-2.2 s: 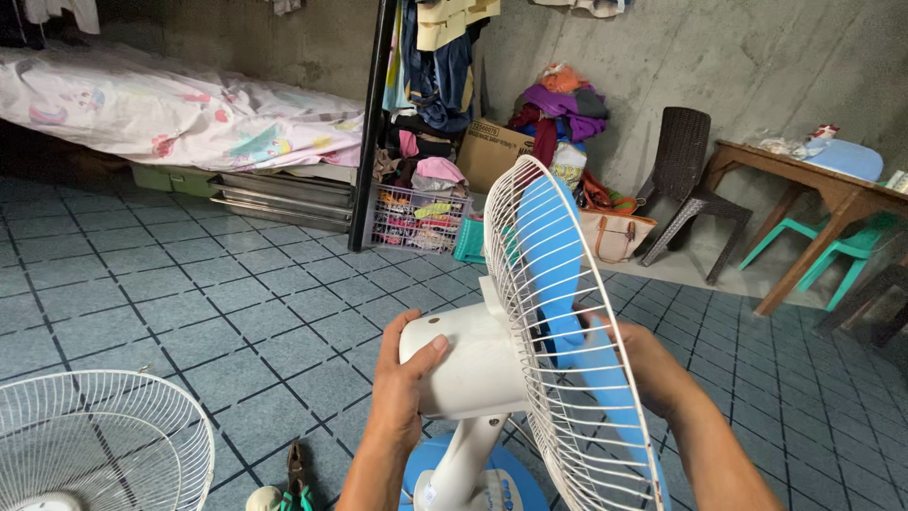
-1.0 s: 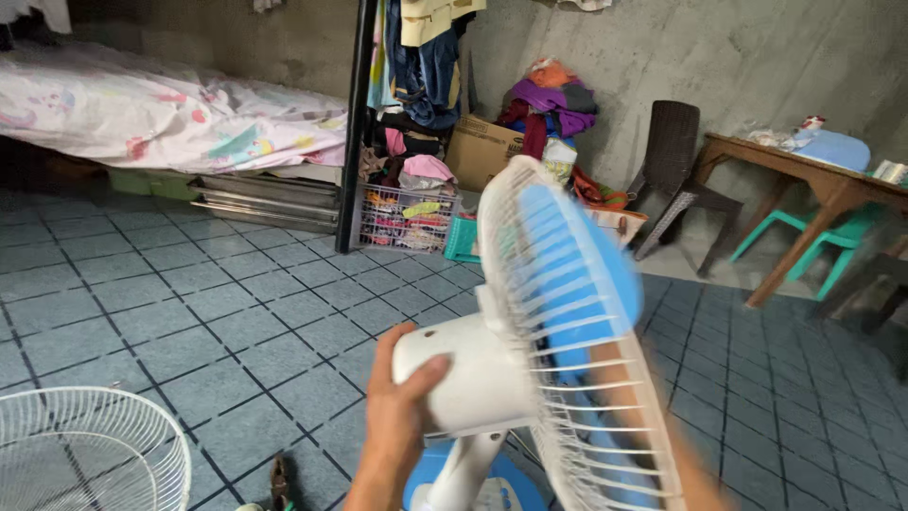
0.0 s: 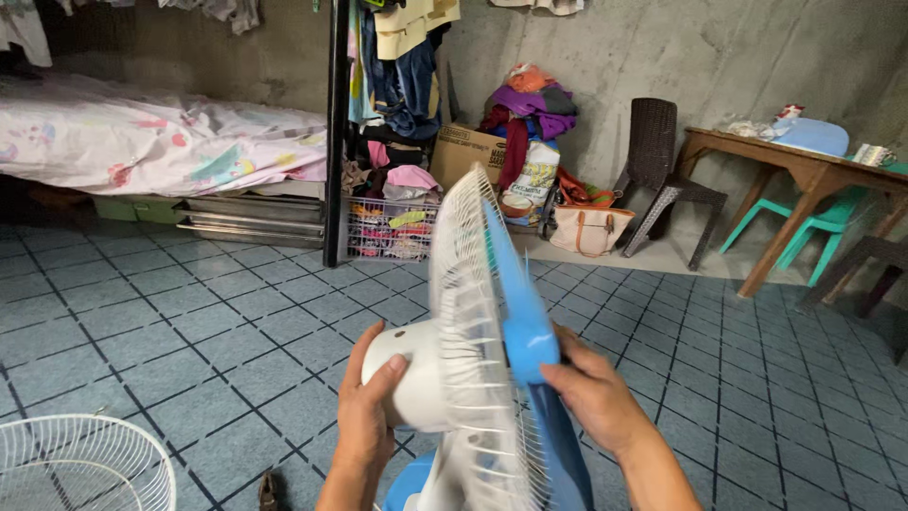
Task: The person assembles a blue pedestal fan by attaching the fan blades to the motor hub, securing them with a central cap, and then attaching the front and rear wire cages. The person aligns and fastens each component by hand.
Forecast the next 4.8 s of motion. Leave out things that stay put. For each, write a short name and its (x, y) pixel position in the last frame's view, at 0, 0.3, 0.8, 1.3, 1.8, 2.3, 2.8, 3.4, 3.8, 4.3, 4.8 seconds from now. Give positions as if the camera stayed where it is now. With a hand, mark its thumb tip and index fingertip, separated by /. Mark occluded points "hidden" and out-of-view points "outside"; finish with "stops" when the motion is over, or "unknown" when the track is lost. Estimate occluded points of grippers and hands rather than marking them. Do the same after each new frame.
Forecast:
blue and white fan body with rear cage: (443, 376) (440, 408) (440, 387) (450, 361) (446, 347) (461, 334) stops
blue three-blade fan propeller: (529, 348) (516, 344) (514, 334) (523, 341) (522, 343) (518, 333) (510, 343) stops
round white blade cap: outside outside outside outside outside outside outside outside outside (281, 494) (444, 399)
left hand: (399, 361)/(382, 326) (396, 329)/(422, 325) (376, 307)/(401, 300) (359, 334)/(353, 304) (366, 292)/(355, 284) (480, 384)/(470, 342) (316, 510)/(308, 479) outside outside outside (454, 414)/(462, 404)
right hand: (542, 365)/(523, 329) (517, 378)/(529, 313) (508, 369)/(536, 312) (502, 366)/(550, 323) (498, 367)/(550, 320) (505, 368)/(532, 333) (350, 502)/(374, 451) outside outside outside/(268, 498) (490, 434)/(504, 403)

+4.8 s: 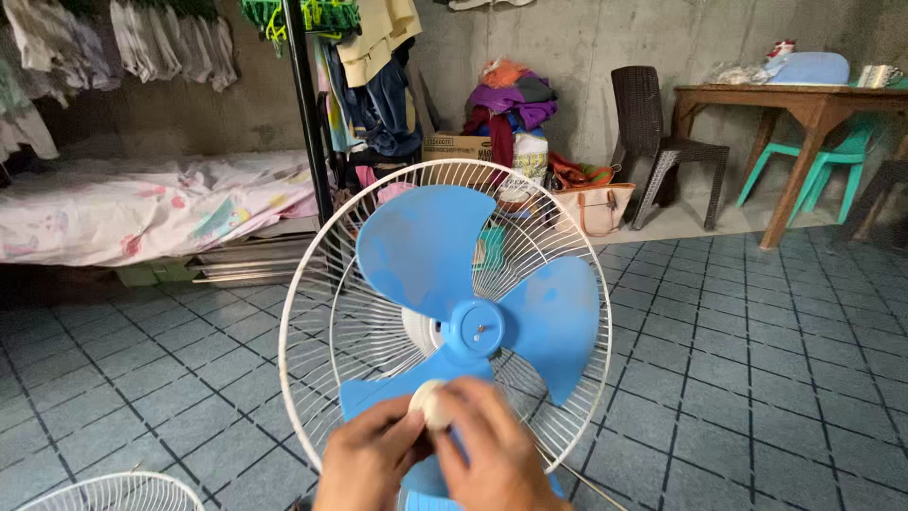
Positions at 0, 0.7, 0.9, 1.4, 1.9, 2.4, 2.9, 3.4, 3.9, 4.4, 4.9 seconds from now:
blue and white fan body with rear cage: (426, 335) (426, 335) (426, 335) (426, 335) (426, 335) (426, 335) (426, 335) (426, 335) (512, 382) (502, 386) (499, 374)
blue three-blade fan propeller: (477, 329) (480, 329) (480, 330) (482, 334) (480, 330) (461, 331) (459, 337) (472, 336) (466, 331) stops
round white blade cap: (431, 405) (493, 327) (492, 330) (499, 331) (492, 333) (472, 342) (472, 375) (501, 473) (512, 468) hidden hidden
left hand: (414, 419)/(425, 407) (472, 379)/(486, 352) (471, 379)/(481, 356) (470, 374)/(441, 349) (461, 350)/(423, 325) (451, 298)/(423, 332) (438, 302)/(425, 337) (461, 324)/(440, 331) (450, 374)/(427, 356) (454, 495)/outside outside/(465, 476)
right hand: (440, 434)/(442, 400) (490, 346)/(506, 315) (489, 349)/(506, 319) (493, 350)/(512, 318) (487, 353)/(504, 321) (465, 358)/(484, 329) (467, 400)/(494, 357) (498, 485)/(499, 453) (508, 461)/(507, 438) (502, 456)/(497, 439) (481, 469)/(485, 443)

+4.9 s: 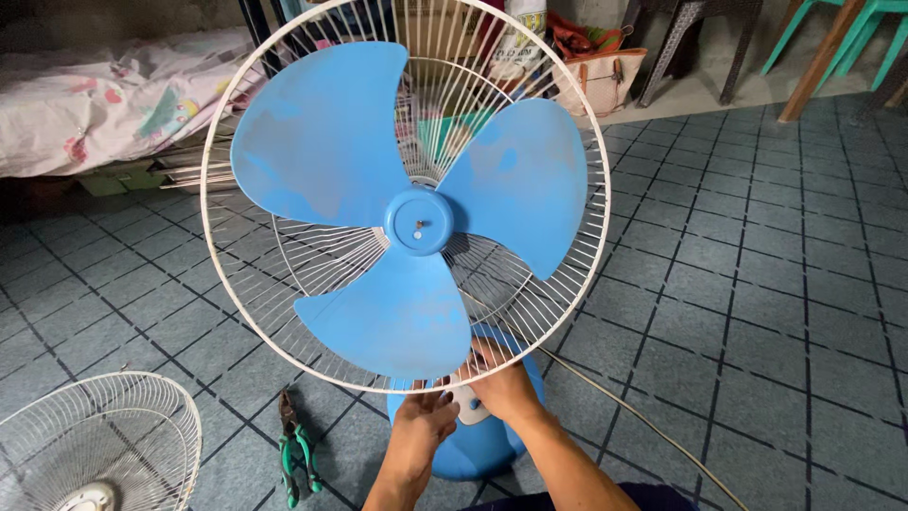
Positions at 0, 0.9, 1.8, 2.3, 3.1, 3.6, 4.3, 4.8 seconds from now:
blue and white fan body with rear cage: (468, 270) (466, 270) (426, 275) (415, 290) (452, 276) (466, 274) (402, 272) (443, 265)
blue three-blade fan propeller: (418, 221) (418, 221) (396, 211) (378, 233) (394, 236) (416, 237) (433, 235) (386, 229)
round white blade cap: hidden hidden (448, 349) (485, 403) (595, 244) (607, 231) (578, 237) (562, 277)
left hand: (455, 407)/(440, 369) (442, 363)/(438, 354) (401, 342)/(411, 323) (290, 369)/(316, 352) (269, 233)/(246, 234) (228, 242)/(239, 267) (221, 251)/(229, 277) (201, 211)/(211, 235)
right hand: (455, 363)/(460, 339) (450, 359)/(451, 343) (446, 356)/(458, 335) (473, 411)/(471, 392) (582, 244)/(610, 221) (604, 233)/(611, 218) (572, 234)/(580, 223) (559, 279)/(573, 261)

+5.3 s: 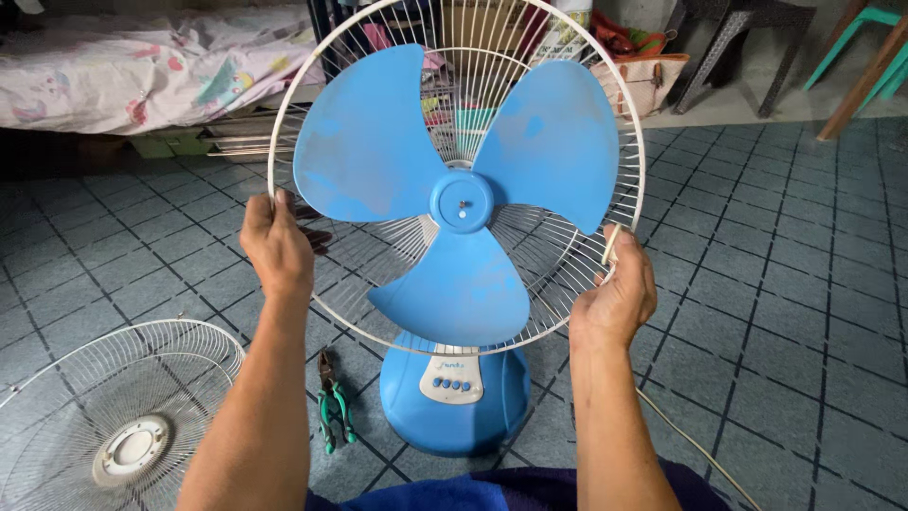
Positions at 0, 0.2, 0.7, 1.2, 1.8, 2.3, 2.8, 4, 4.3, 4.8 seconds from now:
blue and white fan body with rear cage: (426, 238) (425, 242) (446, 173) (458, 167) (451, 169) stops
round white blade cap: (611, 247) (617, 251) (606, 243) (543, 239) (520, 254) (467, 216) (461, 211) stops
left hand: (281, 195)/(291, 217) (274, 203)/(286, 228) (267, 241)/(284, 245) (273, 231)/(290, 237) (395, 260)/(367, 238) (431, 244)/(429, 242) (430, 236)/(449, 248) (440, 242)/(455, 243) (440, 241)/(454, 241) (443, 243)/(452, 233)
right hand: (629, 238)/(621, 227) (637, 245)/(620, 232) (628, 238)/(614, 223) (534, 247)/(558, 223) (509, 266)/(535, 235) (458, 231)/(480, 199) (452, 232)/(472, 196) (448, 232)/(466, 197) (449, 229)/(462, 196) (451, 236)/(458, 198)

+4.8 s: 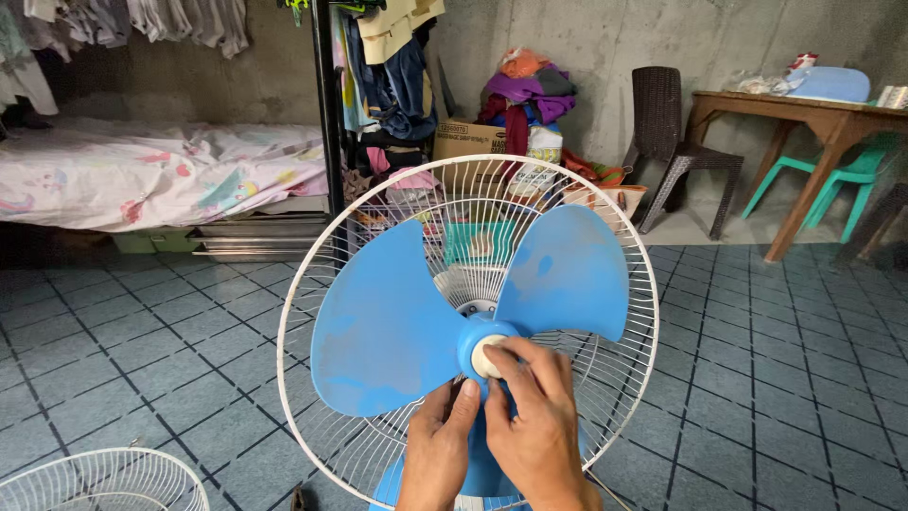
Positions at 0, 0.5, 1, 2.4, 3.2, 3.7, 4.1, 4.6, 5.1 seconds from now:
left hand: (472, 384)/(475, 368) (474, 383)/(480, 377) (474, 386)/(478, 382) (477, 386)/(483, 374) (439, 373)/(460, 373) (440, 372)/(462, 378) (444, 373)/(460, 376) (438, 374)/(451, 365) (447, 373)/(460, 371)
right hand: (486, 381)/(498, 345) (490, 379)/(502, 350) (488, 380)/(514, 350) (477, 366)/(504, 359) (474, 357)/(512, 355) (478, 359)/(505, 357) (480, 366)/(501, 352) (475, 352)/(507, 356) (478, 371)/(505, 361)

